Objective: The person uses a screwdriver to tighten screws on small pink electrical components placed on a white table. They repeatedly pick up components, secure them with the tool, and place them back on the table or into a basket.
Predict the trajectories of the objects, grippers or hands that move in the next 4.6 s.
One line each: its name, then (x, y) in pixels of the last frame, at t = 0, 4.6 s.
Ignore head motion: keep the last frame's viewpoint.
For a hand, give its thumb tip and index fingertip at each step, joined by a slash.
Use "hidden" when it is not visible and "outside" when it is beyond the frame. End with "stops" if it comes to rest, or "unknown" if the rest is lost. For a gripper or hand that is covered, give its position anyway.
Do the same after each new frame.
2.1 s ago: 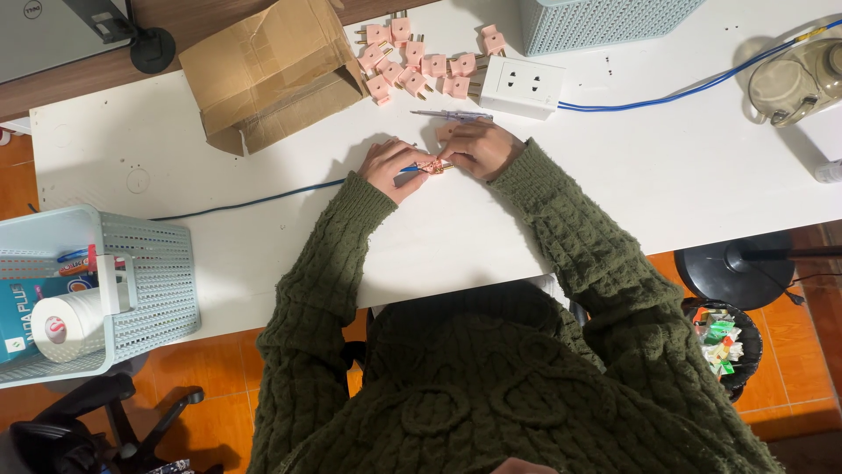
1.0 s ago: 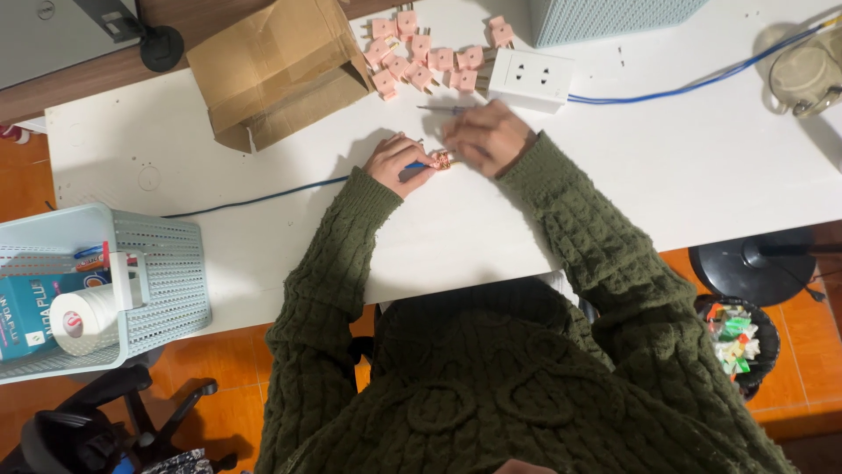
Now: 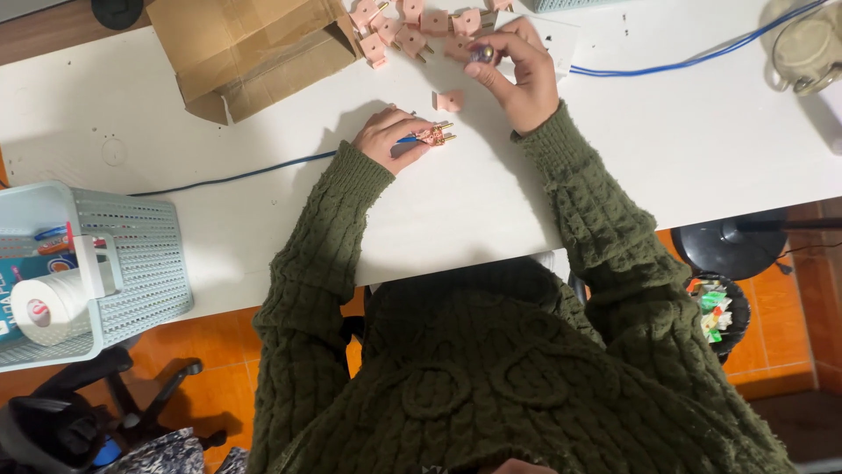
clear tester screwdriver: (479, 54) (433, 109)
right hand: (468, 65)/(471, 47) (431, 108)/(420, 82)

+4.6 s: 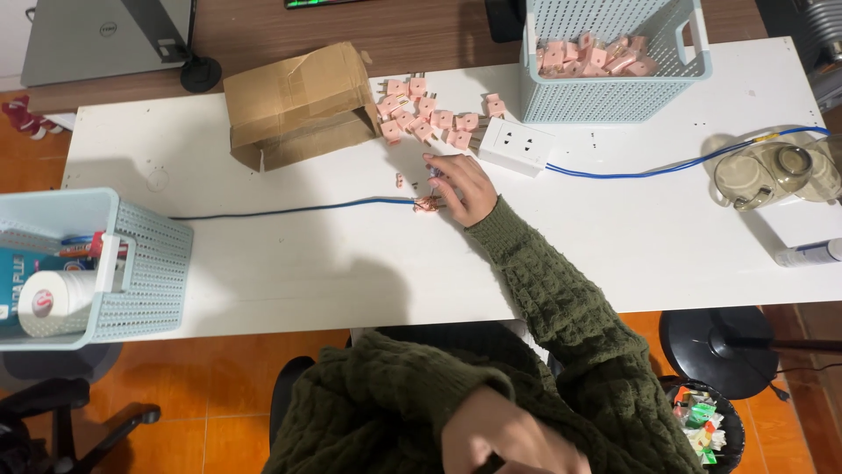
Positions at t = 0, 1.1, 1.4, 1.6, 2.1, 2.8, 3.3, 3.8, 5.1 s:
blue electrical cable: (292, 209) (277, 205) stops

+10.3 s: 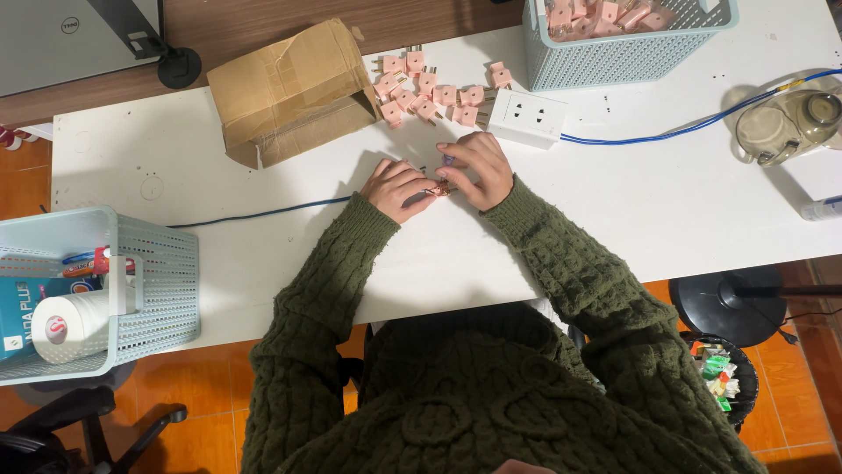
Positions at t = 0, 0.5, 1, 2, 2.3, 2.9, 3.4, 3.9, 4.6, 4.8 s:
clear tester screwdriver: (447, 163) (446, 163) (483, 132) (458, 145) stops
right hand: (442, 168)/(440, 145) (443, 167)/(442, 145) (468, 133)/(485, 123) (468, 145)/(465, 144) (456, 184)/(461, 179) (447, 196)/(453, 187) (446, 192)/(450, 183) (439, 188)/(439, 184) stops

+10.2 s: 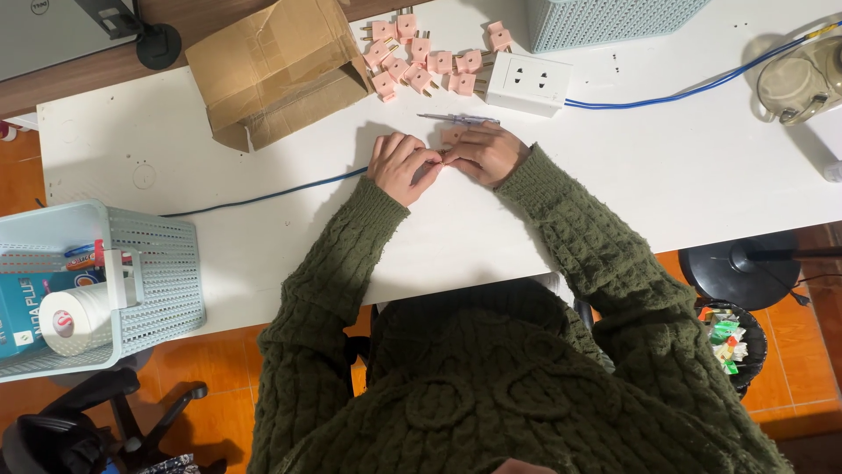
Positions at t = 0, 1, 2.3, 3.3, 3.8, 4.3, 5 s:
clear tester screwdriver: (459, 118) (459, 118) (487, 99) (444, 137) (445, 132) (444, 137) (445, 142)
left hand: (440, 167)/(435, 162) (438, 168)/(438, 153) (430, 165)/(441, 156) (428, 160)/(430, 162) (425, 157)/(431, 159) (425, 158)/(430, 159) (433, 168)/(434, 161)
right hand: (445, 164)/(447, 162) (449, 165)/(445, 165) (476, 107)/(483, 92) (453, 132)/(440, 105) (452, 128)/(440, 105) (452, 134)/(438, 112) (453, 140)/(437, 114)

